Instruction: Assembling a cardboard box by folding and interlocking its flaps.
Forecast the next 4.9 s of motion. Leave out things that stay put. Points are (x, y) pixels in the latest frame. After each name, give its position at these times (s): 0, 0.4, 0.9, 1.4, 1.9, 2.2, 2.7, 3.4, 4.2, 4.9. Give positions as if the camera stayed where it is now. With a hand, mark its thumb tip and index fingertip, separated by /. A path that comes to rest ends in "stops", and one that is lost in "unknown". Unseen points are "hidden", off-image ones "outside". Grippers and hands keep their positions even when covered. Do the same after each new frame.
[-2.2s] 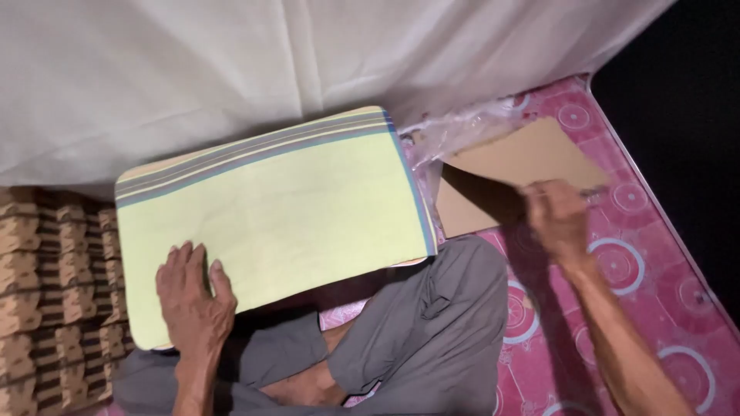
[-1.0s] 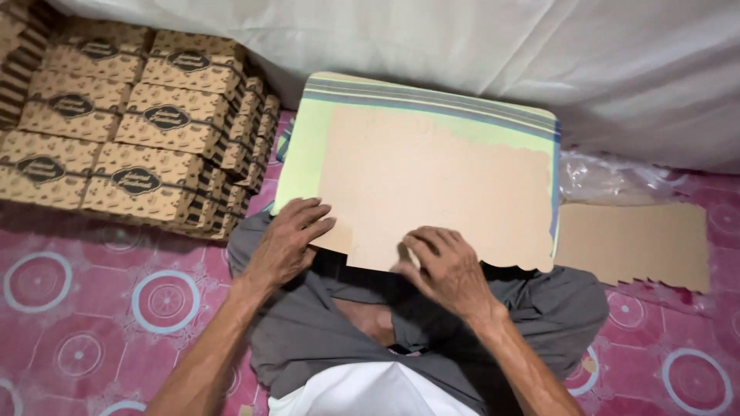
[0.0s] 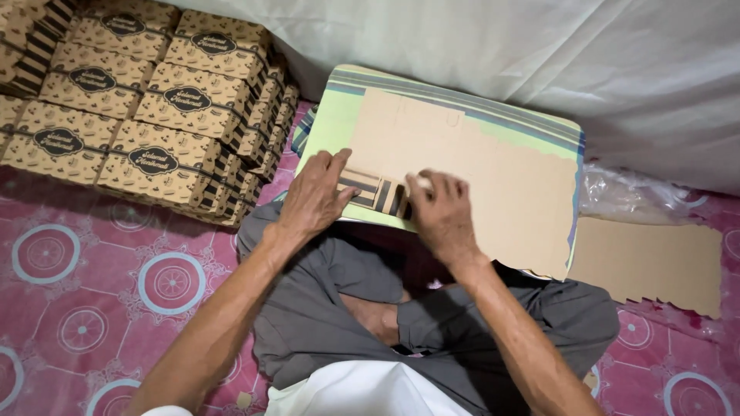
brown cardboard box blank with striped flaps: (460, 180) (459, 180) (461, 183) (465, 184) (461, 181) (463, 184) (457, 180) (471, 191) (471, 191) (466, 204)
left hand: (352, 188)/(348, 155) (361, 204)/(353, 190) (358, 209)/(351, 194) (312, 183)/(307, 172) (373, 205)/(362, 190) (375, 206)/(362, 192) (359, 219)/(348, 184) (334, 221)/(338, 190) (320, 229)/(329, 214) (343, 217)/(338, 180)
right hand: (413, 190)/(405, 175) (387, 230)/(377, 210) (390, 239)/(376, 209) (390, 240)/(378, 209) (392, 241)/(384, 212) (409, 258)/(417, 224) (478, 261)/(486, 229) (518, 271)/(542, 233) (575, 286)/(571, 285) (577, 241)/(591, 230)

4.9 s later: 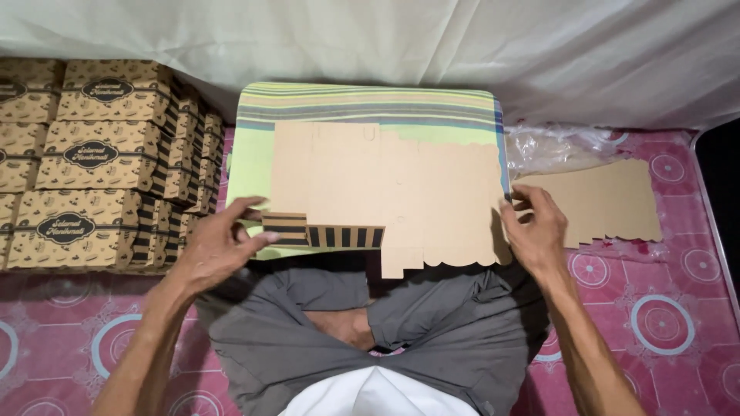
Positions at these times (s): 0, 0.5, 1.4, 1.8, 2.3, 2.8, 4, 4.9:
brown cardboard box blank with striped flaps: (387, 196) (386, 198) (371, 140) (367, 141) (367, 144) (370, 140) (369, 137) (377, 129)
left hand: (272, 238)/(262, 201) (268, 230)/(267, 228) (271, 175)/(261, 146) (359, 218)/(353, 181) (363, 219)/(356, 183) (368, 226)/(363, 180) (367, 220)/(369, 186) (378, 200)/(385, 161)
right hand: (504, 205)/(514, 191) (498, 181)/(511, 173) (381, 212)/(381, 189) (379, 215)/(378, 190) (387, 193)/(372, 179) (391, 178)/(403, 147) (374, 208)/(372, 189) (452, 199)/(452, 175)

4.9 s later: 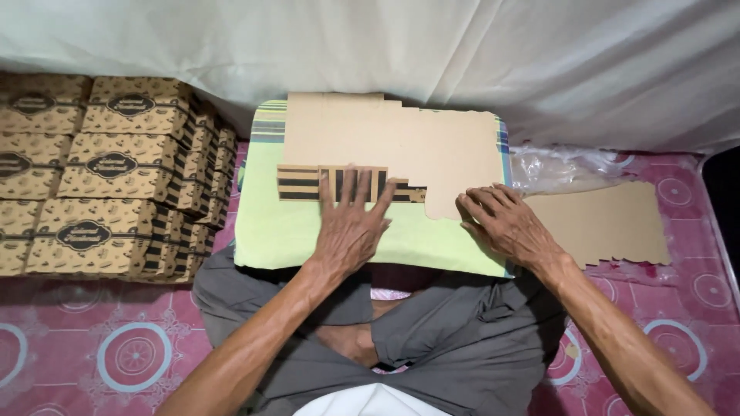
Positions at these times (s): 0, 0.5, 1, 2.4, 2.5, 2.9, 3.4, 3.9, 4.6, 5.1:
brown cardboard box blank with striped flaps: (391, 151) (378, 163) (364, 158) stops
left hand: (389, 219)/(397, 181) (365, 197)/(365, 192) (388, 223)/(404, 204) (383, 223)/(404, 206) (385, 216)/(401, 203) (396, 204)/(388, 194) (396, 210)/(387, 199) stops
right hand: (461, 220)/(461, 197) (451, 231)/(450, 211) (429, 234)/(424, 218) (437, 219)/(421, 204) (438, 218)/(423, 201) (431, 213)/(430, 196) (411, 216)/(430, 196) (424, 218)/(443, 193) (458, 245)/(463, 216) (466, 226)/(475, 219)

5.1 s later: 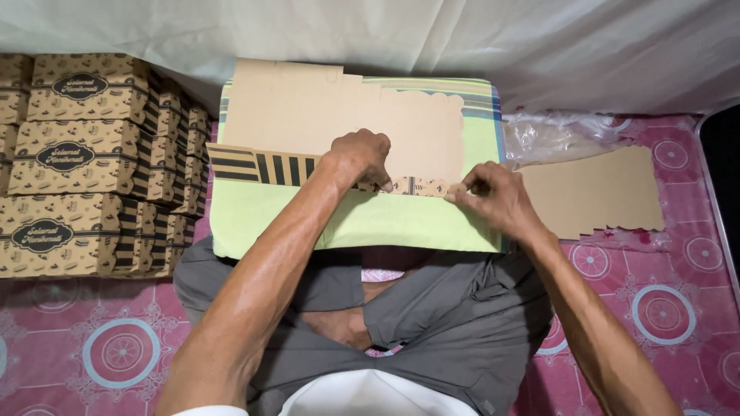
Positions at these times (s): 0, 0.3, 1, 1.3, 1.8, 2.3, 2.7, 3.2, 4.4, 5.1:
brown cardboard box blank with striped flaps: (343, 132) (344, 129) (344, 128) (343, 125) (340, 132) (342, 142) (358, 167) (358, 170) (369, 175) (364, 177)
left hand: (382, 185)/(376, 171) (384, 182)/(378, 167) (381, 182)/(376, 169) (384, 184)/(378, 169) (367, 152)/(357, 133) (276, 174)/(275, 167) (290, 155)/(286, 140) (286, 188)/(293, 154) (336, 138)/(343, 94) (346, 112)/(348, 104)
right hand: (456, 198)/(465, 191) (454, 195)/(468, 186) (404, 219)/(407, 190) (392, 224)/(398, 187) (388, 234)/(397, 190) (374, 192)/(367, 186) (394, 190)/(390, 171) (396, 195)/(391, 161) (361, 202)/(351, 160) (354, 203)/(365, 150)

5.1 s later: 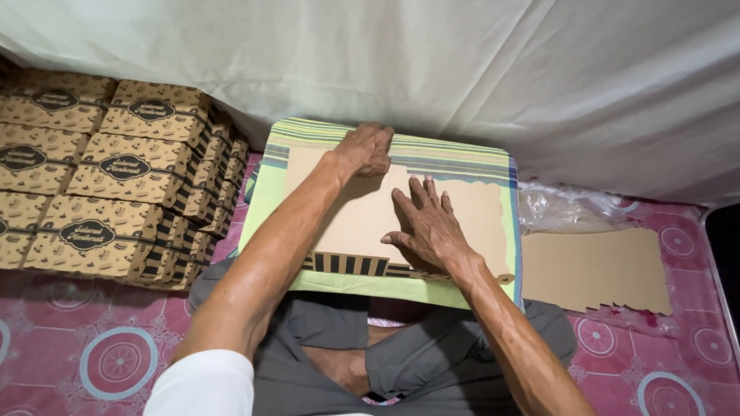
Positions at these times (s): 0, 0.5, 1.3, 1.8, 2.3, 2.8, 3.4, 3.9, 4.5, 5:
left hand: (382, 157)/(383, 150) (363, 168)/(362, 165) (342, 228)/(366, 201) (355, 184)/(347, 182) (348, 184)/(346, 191) (307, 185)/(307, 193) (325, 151)/(319, 138) (311, 183)/(307, 187) (303, 185)/(297, 184) (338, 155)/(333, 153)
right hand: (381, 238)/(396, 192) (383, 239)/(393, 193) (404, 250)/(371, 196) (403, 249)/(372, 193) (389, 238)/(370, 195) (386, 237)/(365, 193) (388, 242)/(368, 199) (388, 244)/(368, 200) (388, 247)/(365, 197) (388, 248)/(364, 195)

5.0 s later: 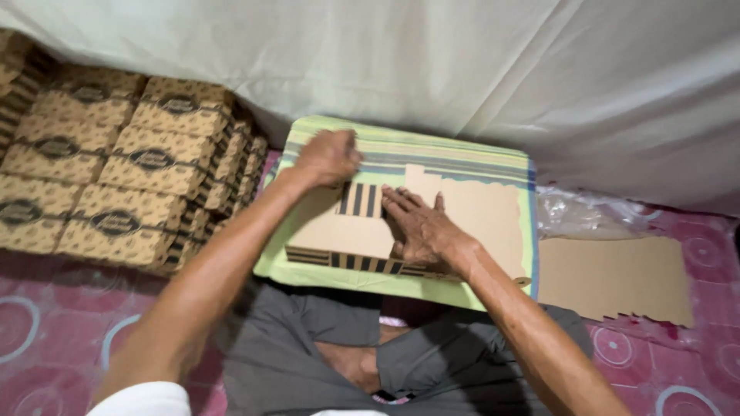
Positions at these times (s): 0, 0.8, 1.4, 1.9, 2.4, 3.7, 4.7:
left hand: (359, 157)/(353, 154) (395, 192)/(397, 172) (380, 194)/(410, 192) (384, 207)/(411, 193) (383, 205)/(411, 189) (471, 206)/(470, 187) (459, 239)/(468, 226)
right hand: (404, 249)/(382, 197) (430, 202)/(421, 170) (421, 218)/(423, 212) (420, 218)/(420, 209) (426, 223)/(422, 201) (482, 252)/(491, 231) (481, 251)/(495, 208)

